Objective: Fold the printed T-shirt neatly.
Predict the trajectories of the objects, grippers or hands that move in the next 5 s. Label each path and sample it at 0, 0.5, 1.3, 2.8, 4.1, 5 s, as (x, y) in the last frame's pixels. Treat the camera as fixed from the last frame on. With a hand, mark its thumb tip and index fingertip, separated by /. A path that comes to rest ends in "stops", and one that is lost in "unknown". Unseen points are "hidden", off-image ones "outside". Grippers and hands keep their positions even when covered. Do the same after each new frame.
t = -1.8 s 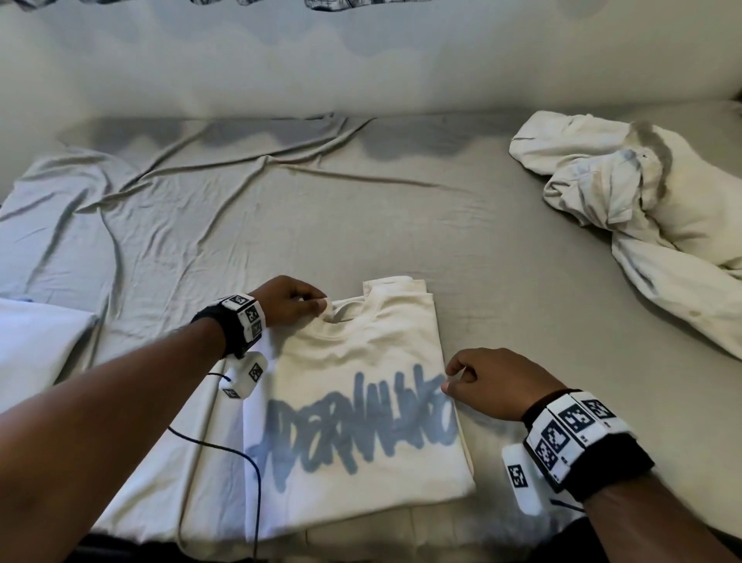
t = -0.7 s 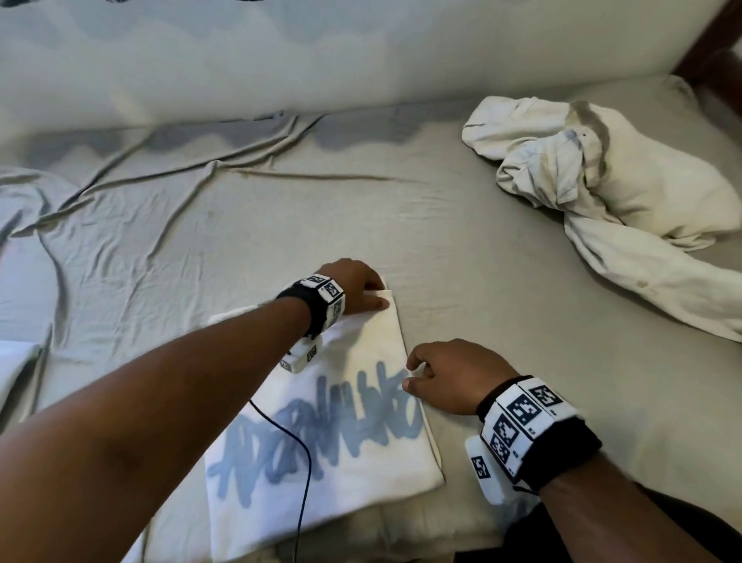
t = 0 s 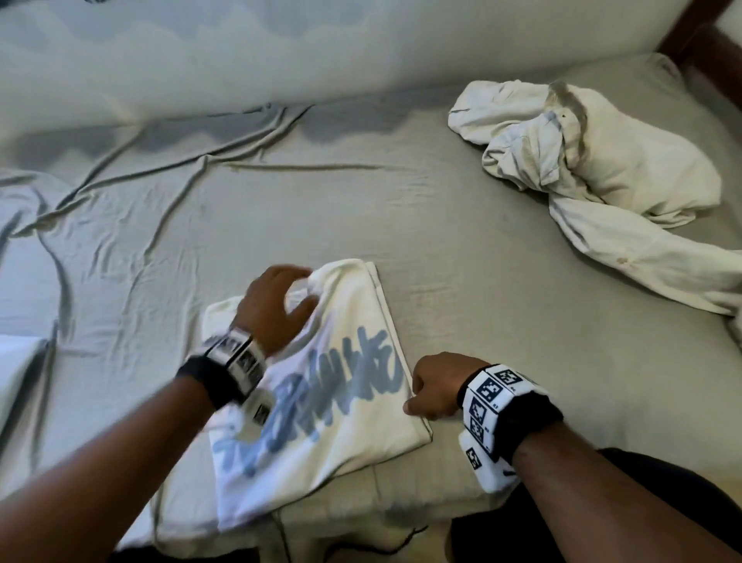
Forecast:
left hand: (314, 297)/(306, 279) (233, 506)/(223, 527) (210, 398)/(196, 377) (280, 369)/(260, 317) (304, 414)/(290, 360) (255, 532)/(259, 458)
right hand: (408, 407)/(433, 405) (413, 452)/(432, 449) (416, 344)/(425, 351) (336, 355)/(338, 303) (332, 393)/(333, 339) (403, 516)/(375, 439)

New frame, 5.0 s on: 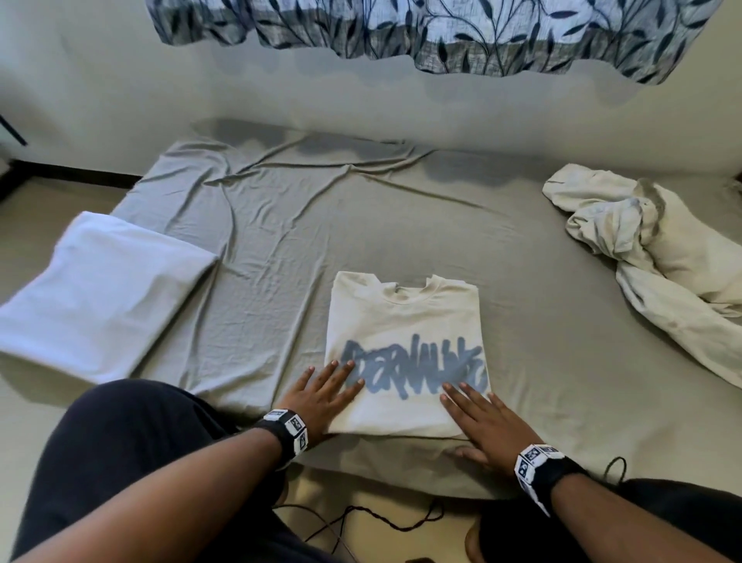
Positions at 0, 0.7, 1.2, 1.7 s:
white printed T-shirt: (406, 354) (413, 312) (396, 290) (225, 176)
left hand: (342, 431)/(361, 377) (359, 311)/(363, 307) (297, 215)/(292, 229) (83, 114)/(99, 118)
right hand: (457, 455)/(446, 395) (498, 338)/(462, 314) (512, 203)/(474, 217) (263, 70)/(252, 82)

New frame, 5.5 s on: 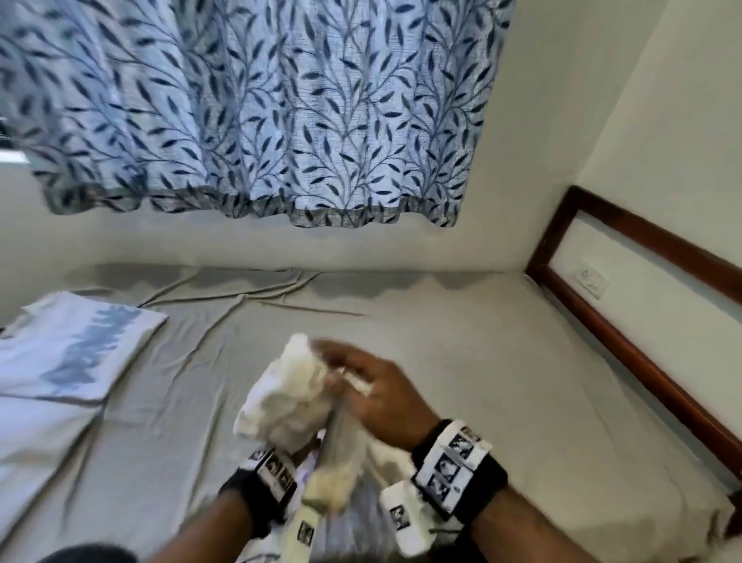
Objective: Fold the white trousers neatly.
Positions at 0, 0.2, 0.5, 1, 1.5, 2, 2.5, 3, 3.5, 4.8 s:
white cargo trousers: (325, 435) (289, 391) (248, 343) (284, 444) (253, 475) (247, 424) (256, 516) (262, 515) (282, 500) (256, 549)
right hand: (331, 378)/(313, 352) (343, 417)/(354, 362) (324, 385)/(333, 389) (315, 334)/(303, 335) (212, 452)/(254, 369) (284, 410)/(306, 356) (270, 422)/(253, 408) (314, 468)/(309, 459) (339, 416)/(332, 414) (285, 497)/(288, 480)

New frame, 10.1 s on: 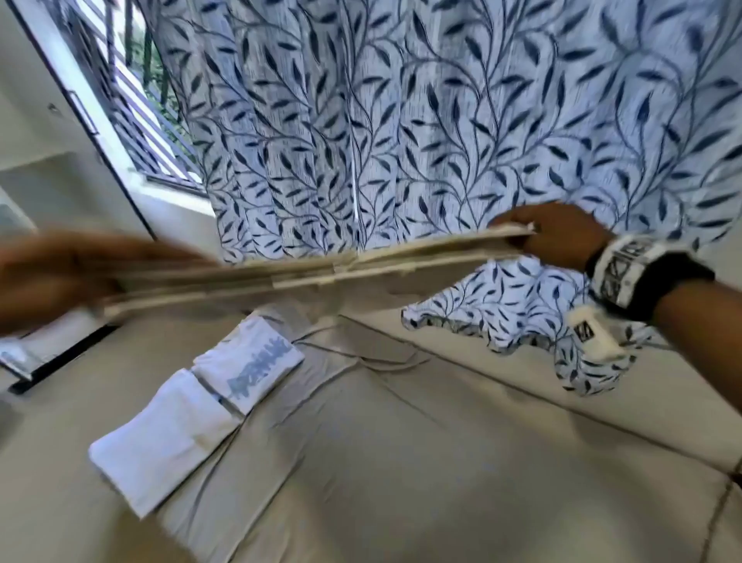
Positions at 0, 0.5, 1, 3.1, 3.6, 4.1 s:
white cargo trousers: (325, 281) (397, 428) (461, 557) (417, 538) (414, 542) (412, 545)

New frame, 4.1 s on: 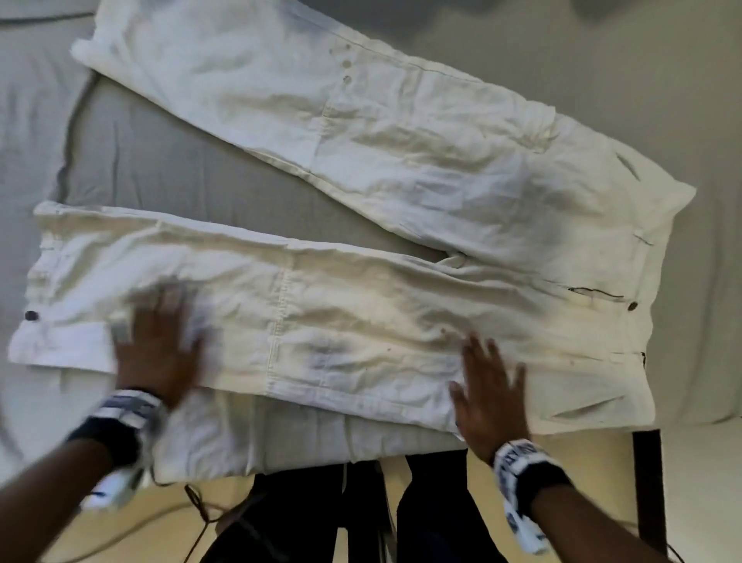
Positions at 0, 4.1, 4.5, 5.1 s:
white cargo trousers: (400, 279) (400, 279) (400, 279) (511, 341)

